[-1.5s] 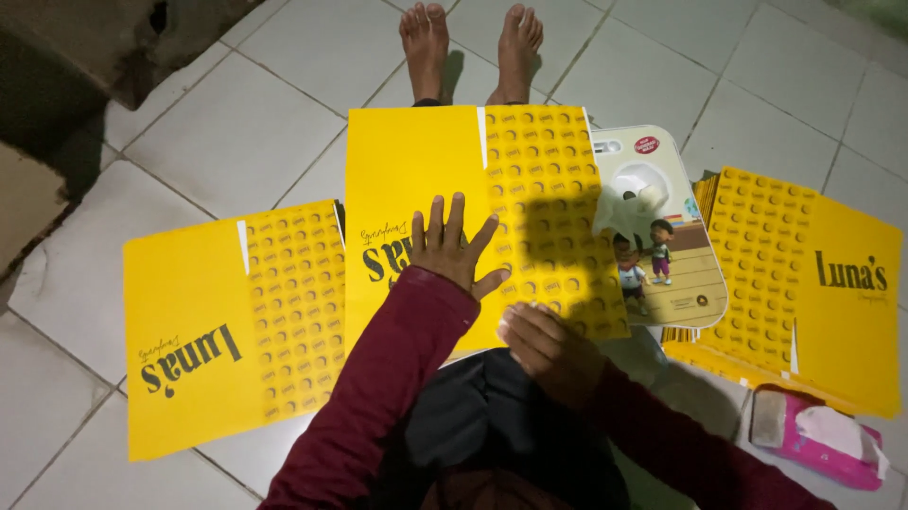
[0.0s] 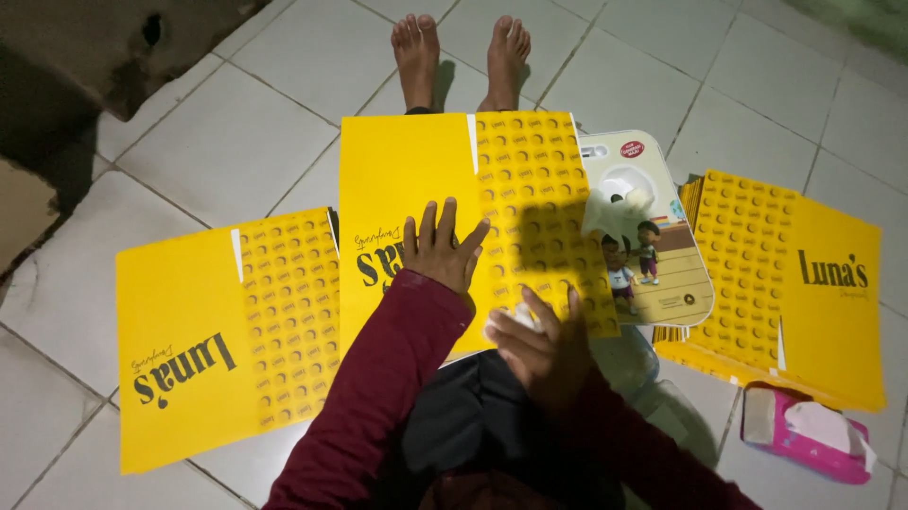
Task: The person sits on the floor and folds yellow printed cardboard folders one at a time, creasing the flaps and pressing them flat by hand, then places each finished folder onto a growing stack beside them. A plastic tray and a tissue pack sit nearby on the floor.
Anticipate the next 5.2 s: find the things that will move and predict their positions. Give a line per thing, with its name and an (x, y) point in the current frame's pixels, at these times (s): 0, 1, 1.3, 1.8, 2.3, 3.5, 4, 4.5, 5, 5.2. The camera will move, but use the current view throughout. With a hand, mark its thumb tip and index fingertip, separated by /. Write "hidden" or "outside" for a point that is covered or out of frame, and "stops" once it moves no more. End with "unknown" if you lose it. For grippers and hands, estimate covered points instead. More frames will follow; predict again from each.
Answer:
small white tissue wad: (514, 320) (497, 239) (508, 320) (497, 205) (496, 249) (515, 319) (484, 168) (513, 307) (489, 171) (497, 258)
left hand: (480, 248)/(484, 226) (470, 247)/(481, 224) (475, 245)/(483, 226) (494, 266)/(469, 217) (480, 283)/(455, 246) (469, 330)/(469, 317) stops
right hand: (497, 344)/(488, 328) (485, 268)/(476, 247) (493, 341)/(486, 323) (483, 228)/(477, 214) (495, 270)/(493, 241) (501, 344)/(489, 328) (489, 196)/(468, 170) (500, 330)/(492, 316) (491, 205)/(470, 176) (497, 285)/(485, 265)

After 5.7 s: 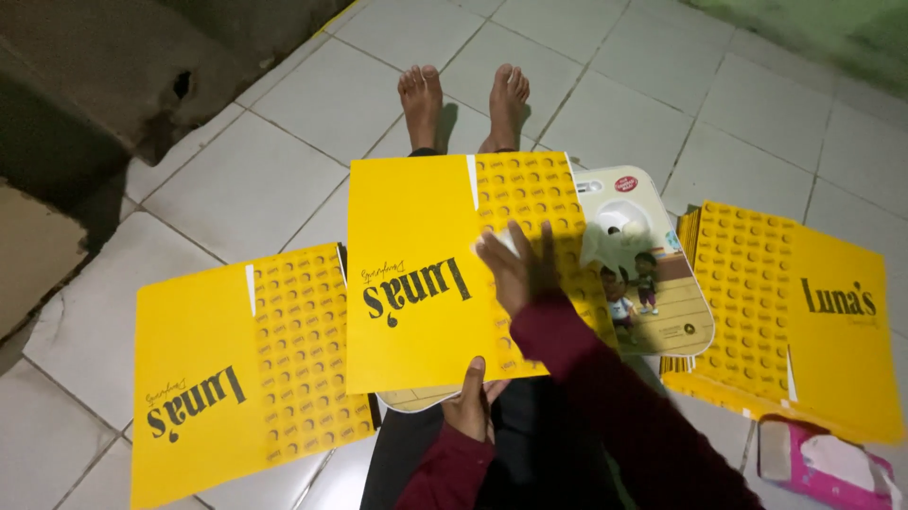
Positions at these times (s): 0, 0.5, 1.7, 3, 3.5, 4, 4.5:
small white tissue wad: (498, 244) (507, 341) (509, 323) (488, 203) (519, 361) (492, 199) (517, 361)
right hand: (504, 264)/(491, 244) (499, 364)/(490, 341) (509, 342)/(494, 324) (486, 226)/(472, 203) (503, 395)/(499, 366) (495, 222)/(475, 200) (514, 386)/(499, 364)

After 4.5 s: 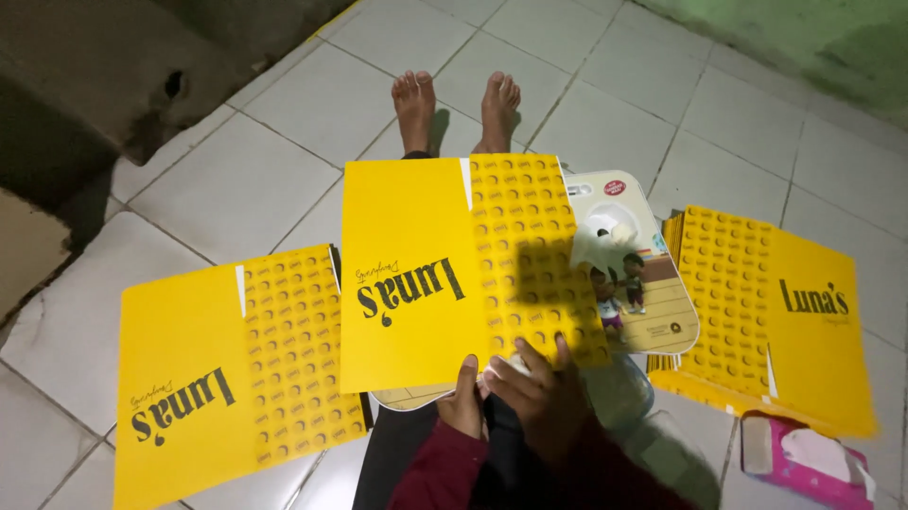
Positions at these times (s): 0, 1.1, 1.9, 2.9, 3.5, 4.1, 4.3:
small white tissue wad: (508, 367) (494, 286) (533, 345) hidden hidden hidden hidden
left hand: (467, 364)/(471, 354) (469, 366)/(469, 353) (477, 383)/(478, 353) (478, 355)/(478, 339) (481, 359)/(482, 343) (483, 374)/(480, 345) (453, 371)/(448, 336)
right hand: (504, 393)/(490, 370) (495, 318)/(480, 292) (533, 372)/(517, 351) (504, 384)/(493, 364) (519, 381)/(502, 356) (619, 395)/(622, 348) (617, 334)/(641, 317)

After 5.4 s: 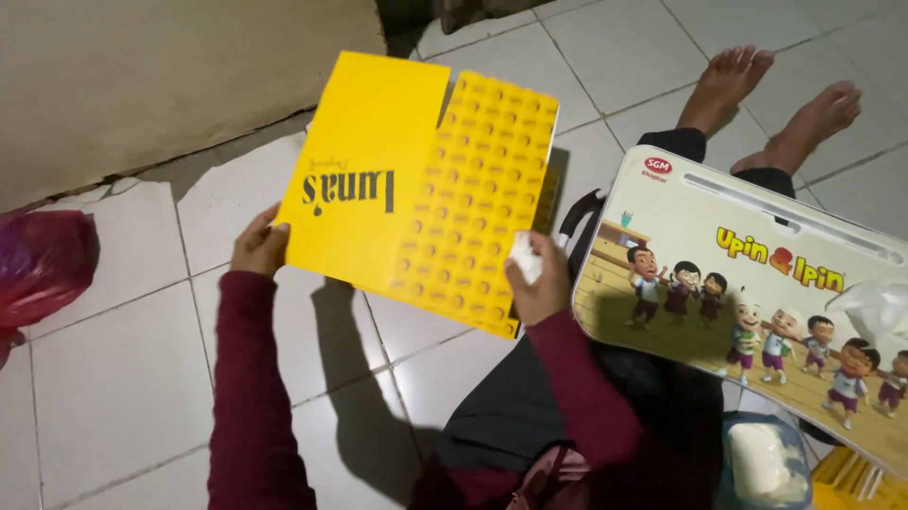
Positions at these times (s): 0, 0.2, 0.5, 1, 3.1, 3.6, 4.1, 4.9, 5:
yellow Luna's cardboard folder: (421, 187) (438, 222) (449, 220) (453, 221) (538, 230) stops
yellow Luna's cardboard folder: outside outside outside outside outside outside (646, 253) (681, 278) (677, 277)
small white tissue wad: (525, 258) (513, 265) (515, 261) (511, 274) hidden hidden hidden hidden hidden
left hand: (288, 224)/(284, 203) (332, 241)/(328, 232) (354, 242)/(347, 230) (351, 230)/(343, 221) outside outside (695, 450)/(680, 408) (653, 387)/(655, 371) (649, 383)/(647, 371)
right hand: (513, 255)/(526, 231) (503, 269)/(510, 250) (514, 267)/(521, 244) (516, 281)/(509, 267) outside unknown

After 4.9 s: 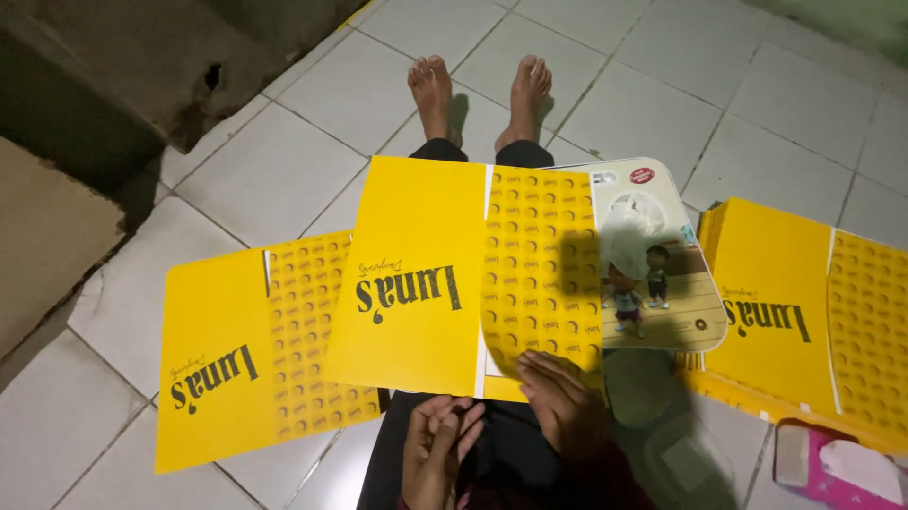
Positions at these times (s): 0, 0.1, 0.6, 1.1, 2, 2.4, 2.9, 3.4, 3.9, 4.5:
yellow Luna's cardboard folder: (475, 278) (473, 278) (483, 291) (483, 283) (501, 282) (496, 290) (487, 278) stops
thin glue applicator stick: hidden hidden hidden hidden (642, 384) (654, 388) (636, 382) (533, 348) (525, 331) (526, 299)
left hand: (448, 418)/(451, 399) (444, 417)/(447, 401) (400, 396)/(404, 370) (442, 377)/(454, 363) (450, 379)/(465, 367) (448, 383)/(462, 373) (464, 385)/(474, 367) (471, 391)/(485, 389) stops
right hand: (524, 389)/(521, 369) (536, 392)/(530, 368) (542, 400)/(546, 385) (663, 427)/(668, 410) (650, 396)/(652, 384) (677, 400)/(673, 395) (687, 386)/(685, 377) (569, 350)/(565, 342) (561, 333)/(556, 325) (557, 299)/(556, 292)

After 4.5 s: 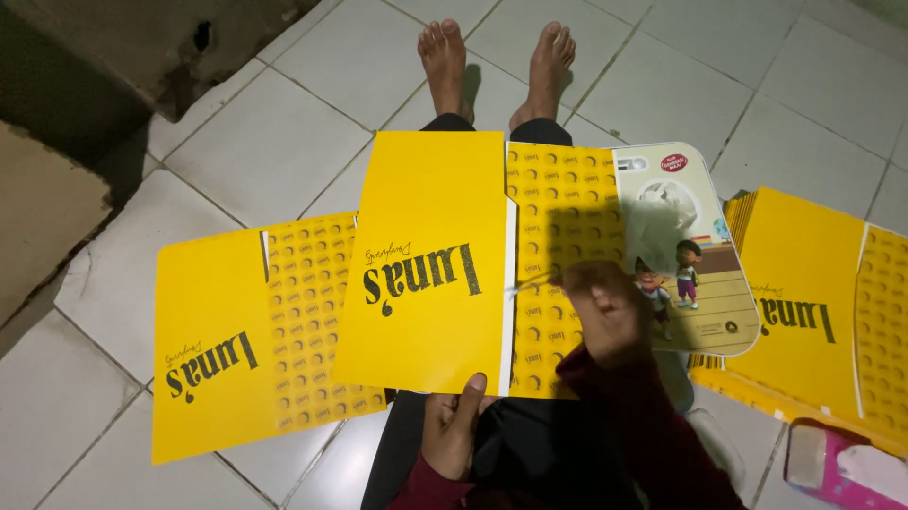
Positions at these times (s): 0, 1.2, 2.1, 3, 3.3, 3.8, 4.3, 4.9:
thin glue applicator stick: (536, 285) (538, 288) (529, 247) (527, 204) (527, 228) (531, 302) (524, 359) (517, 399)
right hand: (568, 286)/(568, 279) (562, 293)/(560, 284) (548, 249)/(547, 246) (546, 204)/(549, 197) (548, 234)/(545, 230) (554, 309)/(547, 299) (552, 383)/(537, 365) (543, 434)/(534, 415)

